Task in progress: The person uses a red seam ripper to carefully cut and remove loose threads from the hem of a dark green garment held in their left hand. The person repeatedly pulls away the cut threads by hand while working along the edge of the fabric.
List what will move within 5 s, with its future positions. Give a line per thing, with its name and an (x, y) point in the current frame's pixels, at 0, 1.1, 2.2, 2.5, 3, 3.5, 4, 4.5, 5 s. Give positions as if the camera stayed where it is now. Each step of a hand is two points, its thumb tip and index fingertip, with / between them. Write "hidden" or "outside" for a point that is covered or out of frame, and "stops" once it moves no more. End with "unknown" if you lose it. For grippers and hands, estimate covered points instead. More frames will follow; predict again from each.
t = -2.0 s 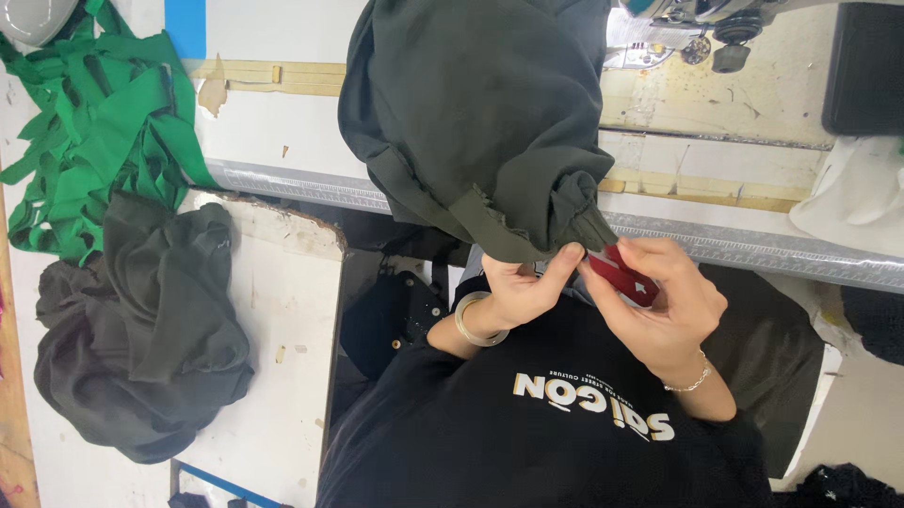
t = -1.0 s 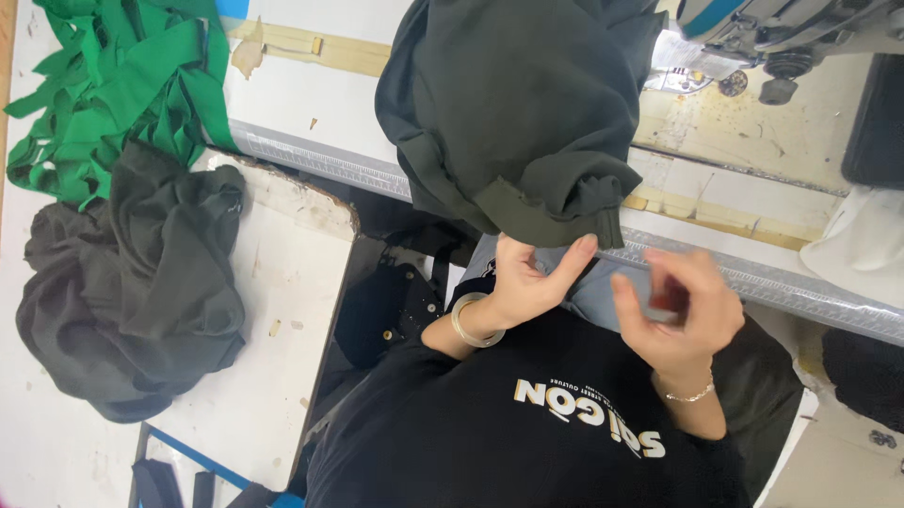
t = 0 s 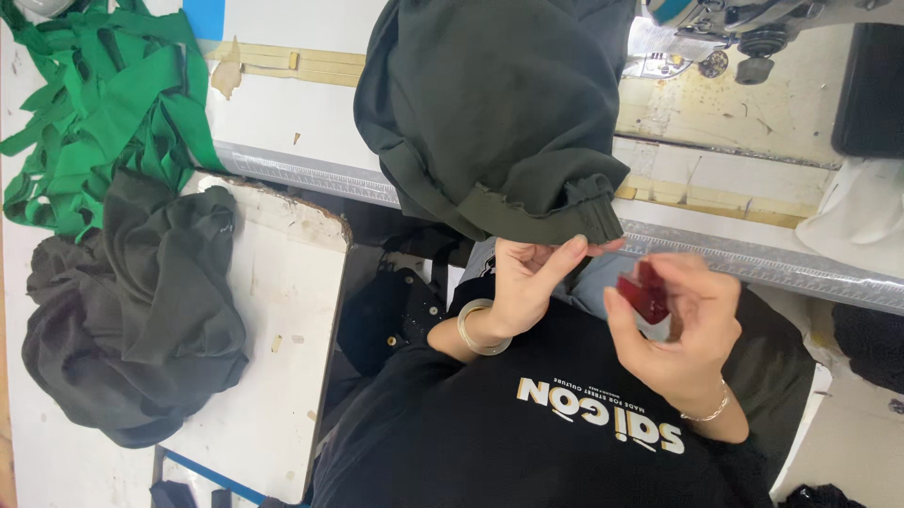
red thread snips (seam ripper): (646, 298) (635, 290) (643, 273) (659, 274) (673, 280) (673, 305) (684, 296) (673, 291) (661, 287)
left hand: (582, 244)/(586, 250) (586, 248)/(580, 240) (580, 249)/(556, 253) (605, 246)/(630, 204) (583, 247)/(576, 252) (559, 271)/(565, 252) (603, 254)/(565, 261) (601, 244)/(591, 262) (616, 244)/(592, 258)
right hand: (611, 293)/(667, 266) (603, 273)/(638, 261) (611, 240)/(600, 238) (630, 243)/(613, 258) (607, 264)/(613, 261) (634, 236)/(633, 247) (631, 225)/(627, 240) (669, 325)/(691, 235) (649, 289)/(671, 268)

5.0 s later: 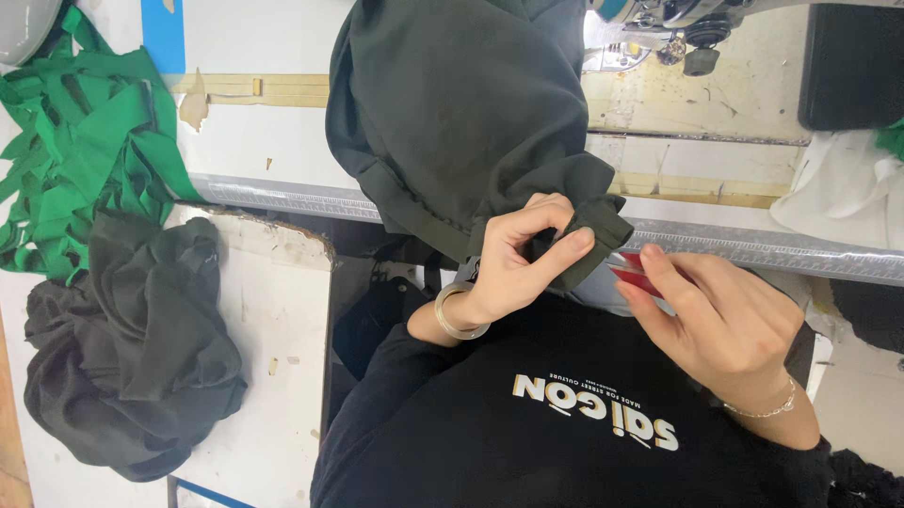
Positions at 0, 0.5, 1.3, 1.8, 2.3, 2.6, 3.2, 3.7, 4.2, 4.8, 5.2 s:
dark green garment: (459, 110) (457, 110) (454, 108) (467, 62) (457, 67) (453, 103) (455, 99) (460, 99) stops
red thread snips (seam ripper): (638, 274) (642, 271) (639, 265) (621, 247) (620, 226) (607, 222) (604, 228) (636, 246) (654, 248) (640, 247) (645, 252)
left hand: (588, 235)/(567, 252) (601, 246)/(548, 254) (597, 237)/(547, 255) (579, 216)/(543, 242) (580, 197)/(555, 224) (589, 198)/(553, 230) (568, 210)/(533, 238) (597, 222)/(559, 250) (600, 214)/(564, 240) (607, 217)/(565, 243) (600, 213)/(572, 242)
right hand: (626, 277)/(646, 254) (620, 273)/(647, 248) (618, 269)/(637, 231) (609, 250)/(626, 225) (611, 230)/(622, 210) (599, 232)/(616, 208) (590, 224)/(608, 215) (611, 237)/(632, 232) (620, 239)/(637, 231) (620, 234)/(636, 232) (611, 249)/(638, 223)

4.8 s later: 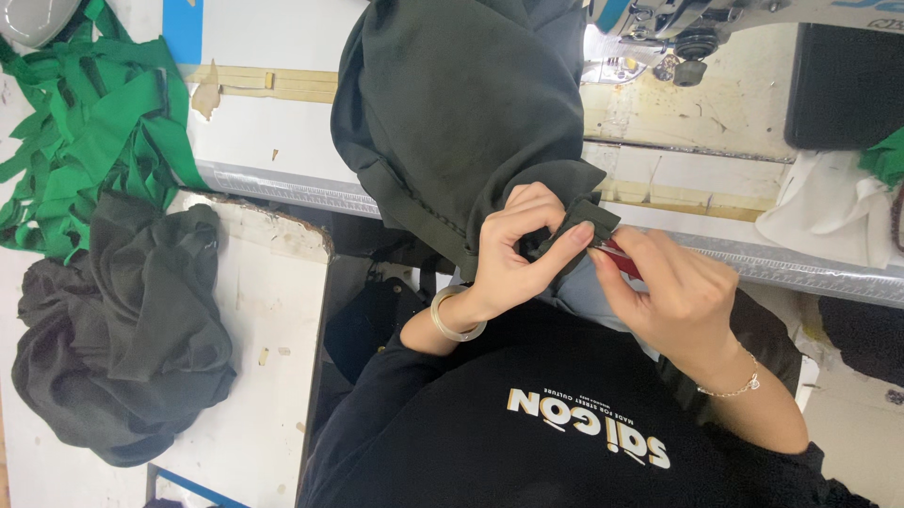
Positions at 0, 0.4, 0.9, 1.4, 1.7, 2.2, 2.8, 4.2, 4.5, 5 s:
dark green garment: (460, 110) (462, 109) (464, 109) (463, 109) (463, 107) (462, 106) (473, 67) (483, 76) (479, 74) (462, 71)
red thread snips (seam ripper): (621, 258) (626, 264) (632, 275) (628, 271) (638, 266) (635, 262) (618, 243) (602, 284) (584, 283) (677, 248)
left hand: (589, 227)/(549, 250) (583, 223)/(556, 250) (577, 218)/(559, 248) (587, 230)/(543, 246) (591, 227)/(541, 246) (593, 224)/(542, 244) (571, 216)/(563, 222) (565, 244)/(543, 248) (561, 245)/(537, 251) (565, 219)/(528, 236)
right hand: (603, 245)/(618, 244) (595, 260)/(620, 236) (598, 262)/(624, 243) (599, 254)/(622, 242) (602, 247)/(629, 247) (604, 247)/(625, 249) (602, 239)/(622, 220) (589, 255)/(578, 242) (592, 244)/(580, 237) (656, 236)/(638, 227)

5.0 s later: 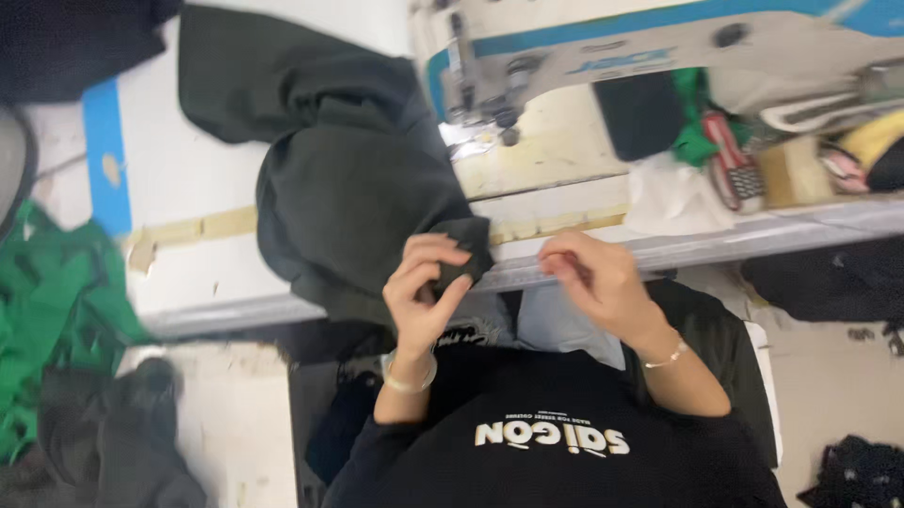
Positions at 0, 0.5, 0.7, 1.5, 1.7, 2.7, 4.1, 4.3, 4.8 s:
dark green garment: (353, 183) (345, 206) (347, 206) (351, 208) (349, 208) (358, 213) (357, 215) (357, 216) (359, 209)
red thread snips (seam ripper): (565, 265) (520, 262) (521, 262) (517, 274) (523, 274) (541, 277) (561, 281) (562, 281) (544, 292)
left hand: (471, 269)/(449, 293) (464, 264)/(466, 274) (464, 267)/(464, 276) (461, 271)/(471, 274) (467, 270)/(465, 284) (456, 265)/(482, 271) (483, 299)/(480, 297) (482, 299)/(479, 297) (491, 286)/(490, 284)
right hand: (546, 261)/(532, 258) (515, 268)/(515, 246) (516, 268)/(518, 246) (509, 284)/(512, 255) (507, 282)/(519, 251) (483, 290)/(484, 266) (508, 291)/(505, 288) (508, 292)/(505, 289) (505, 290)/(497, 279)

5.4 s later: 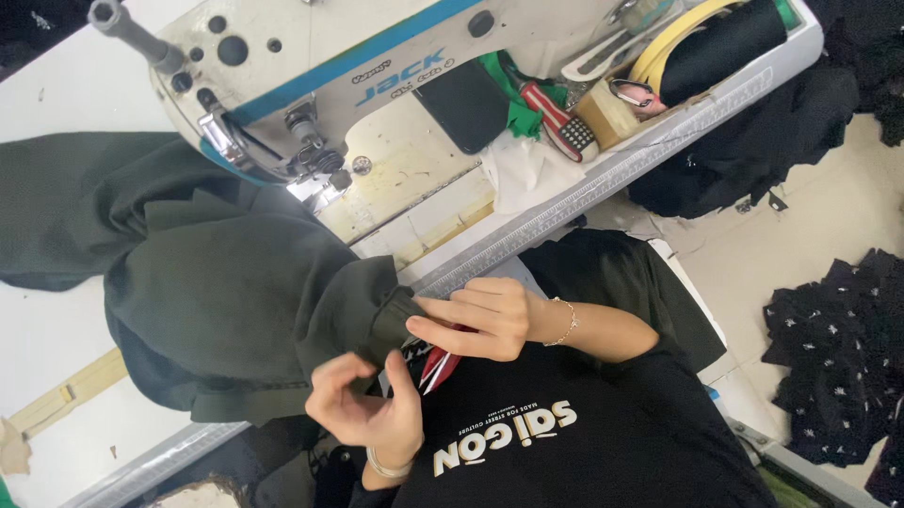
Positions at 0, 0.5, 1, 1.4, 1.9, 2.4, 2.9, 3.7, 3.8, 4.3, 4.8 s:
dark green garment: (212, 289) (219, 293) (228, 297) (245, 302) (241, 316) (250, 314) (247, 308) (229, 282) (228, 277) (232, 278) (235, 293)
red thread snips (seam ripper): (442, 361) (444, 374) (456, 393) (460, 345) (483, 309) (475, 326) (456, 333) (488, 338) (522, 343) (492, 338) (480, 316)
left hand: (389, 349)/(356, 376) (385, 340)/(413, 360) (401, 335)/(446, 325) (391, 337)/(409, 355) (399, 334)/(421, 340) (417, 328)/(439, 321) (408, 329)/(413, 337) (399, 336)/(384, 316) (386, 337)/(356, 327) (431, 345)/(407, 323) (394, 347)/(432, 347)
right hand: (435, 333)/(413, 322) (424, 344)/(418, 337) (440, 359)/(420, 364) (429, 330)/(426, 317) (441, 331)/(432, 290) (450, 338)/(454, 302) (422, 339)/(433, 314) (472, 367)/(460, 333) (502, 368)/(489, 332) (479, 364)/(466, 331) (465, 341)/(446, 305)

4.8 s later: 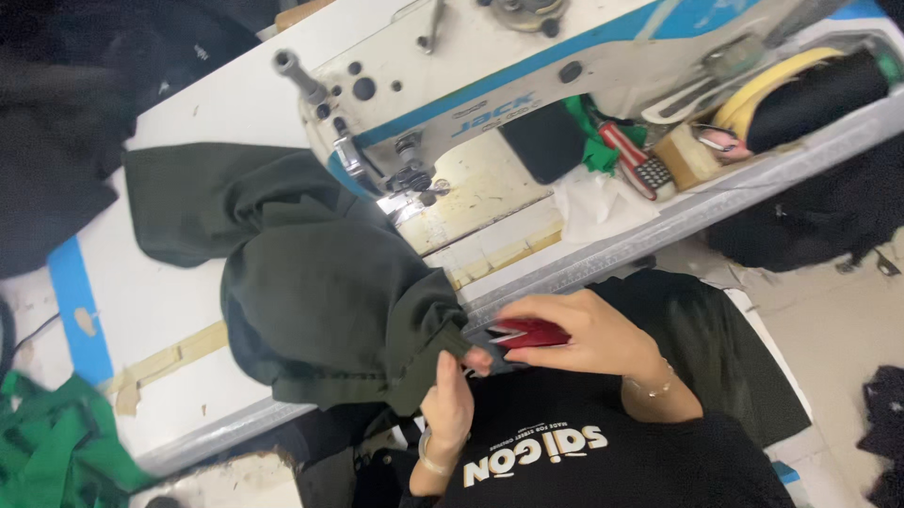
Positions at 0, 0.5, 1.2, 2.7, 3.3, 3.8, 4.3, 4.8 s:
dark green garment: (318, 282) (330, 304) (336, 295) stops
red thread snips (seam ripper): (531, 333) (539, 335) (514, 346) (527, 346) (531, 344) (527, 346) (545, 343) (523, 351)
left hand: (446, 353)/(481, 360) (482, 320)/(500, 308) (479, 336)/(490, 323) (497, 346)/(493, 368) (499, 344)/(503, 355) (498, 346)/(500, 340) (476, 343)/(492, 346) (473, 338)/(478, 326)
right hand: (514, 355)/(500, 318) (508, 338)/(523, 307) (484, 343)/(494, 321) (492, 347)/(507, 326) (495, 344)/(512, 325) (495, 343)/(513, 327) (509, 359)/(522, 322) (507, 324)/(488, 329)

